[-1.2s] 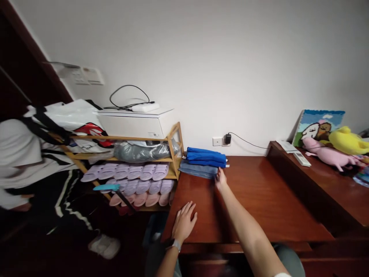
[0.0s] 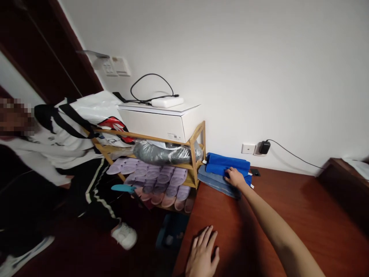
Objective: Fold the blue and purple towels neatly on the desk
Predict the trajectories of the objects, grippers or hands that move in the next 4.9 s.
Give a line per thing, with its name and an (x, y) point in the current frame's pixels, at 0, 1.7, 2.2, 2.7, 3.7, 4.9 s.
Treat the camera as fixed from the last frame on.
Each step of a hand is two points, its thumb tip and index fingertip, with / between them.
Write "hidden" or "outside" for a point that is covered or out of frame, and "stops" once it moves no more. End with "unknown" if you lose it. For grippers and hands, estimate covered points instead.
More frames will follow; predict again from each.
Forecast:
blue towel: (227, 172) hidden outside outside (270, 261) (265, 252)
left hand: (214, 250)/(218, 232) outside outside (222, 230)/(222, 222) (213, 209)/(212, 197) (257, 217)/(255, 204)

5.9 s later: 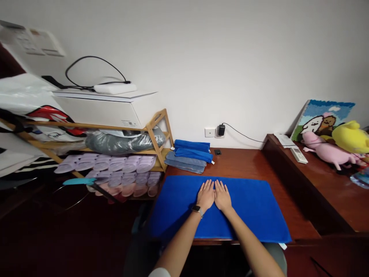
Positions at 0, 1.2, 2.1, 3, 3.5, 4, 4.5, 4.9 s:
blue towel: (217, 208) (217, 208) (217, 208) (217, 208) (217, 208) (210, 205) (213, 205) (201, 210)
left hand: (215, 190)/(216, 182) (167, 211)/(163, 200) (212, 187)/(213, 179) (171, 183)/(166, 176) (174, 179)/(169, 174) (277, 240)/(282, 233) (294, 239)/(291, 235) (233, 216)/(231, 216)
right hand: (213, 191)/(212, 182) (258, 212)/(260, 201) (214, 187)/(214, 179) (258, 186)/(261, 180) (259, 182)/(260, 178) (265, 176)/(265, 176) (264, 177)/(265, 178) (239, 167)/(238, 168)

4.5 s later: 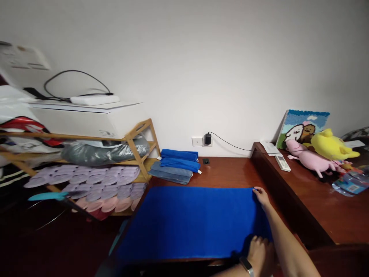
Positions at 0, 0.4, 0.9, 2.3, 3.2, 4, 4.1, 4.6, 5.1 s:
blue towel: (197, 221) (174, 230) (158, 234) outside (201, 229) (202, 225) stops
left hand: (280, 259)/(278, 253) (211, 234)/(211, 234) (112, 263)/(118, 264) (74, 215)/(93, 199) (183, 178)/(180, 180) (193, 212)/(194, 201) (199, 212)/(199, 201) (198, 200)/(197, 189) (196, 194)/(196, 185)
right hand: (251, 187)/(253, 189) (223, 178)/(222, 179) (144, 195)/(148, 192) (228, 195)/(224, 184) (231, 182)/(234, 182) (208, 214)/(210, 203) (209, 215)/(211, 205) (208, 198)/(211, 189) (211, 193)/(215, 185)

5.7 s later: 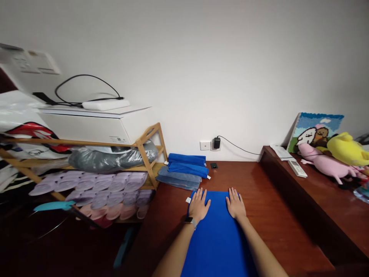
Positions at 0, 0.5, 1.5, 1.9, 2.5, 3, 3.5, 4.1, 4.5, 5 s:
left hand: (209, 199)/(206, 189) (202, 195)/(200, 186) (215, 220)/(216, 207) (195, 223)/(195, 209) (199, 247)/(197, 228) (214, 243)/(211, 225) (209, 233)/(208, 215) (204, 199)/(201, 190) (205, 256)/(209, 235) (196, 267)/(197, 242)
right hand: (227, 196)/(230, 188) (228, 193)/(230, 185) (218, 220)/(218, 207) (239, 223)/(242, 211) (242, 241)/(244, 225) (222, 241)/(224, 223) (232, 224)/(233, 210) (233, 196)/(236, 189) (236, 242)/(234, 224) (248, 253)/(245, 234)

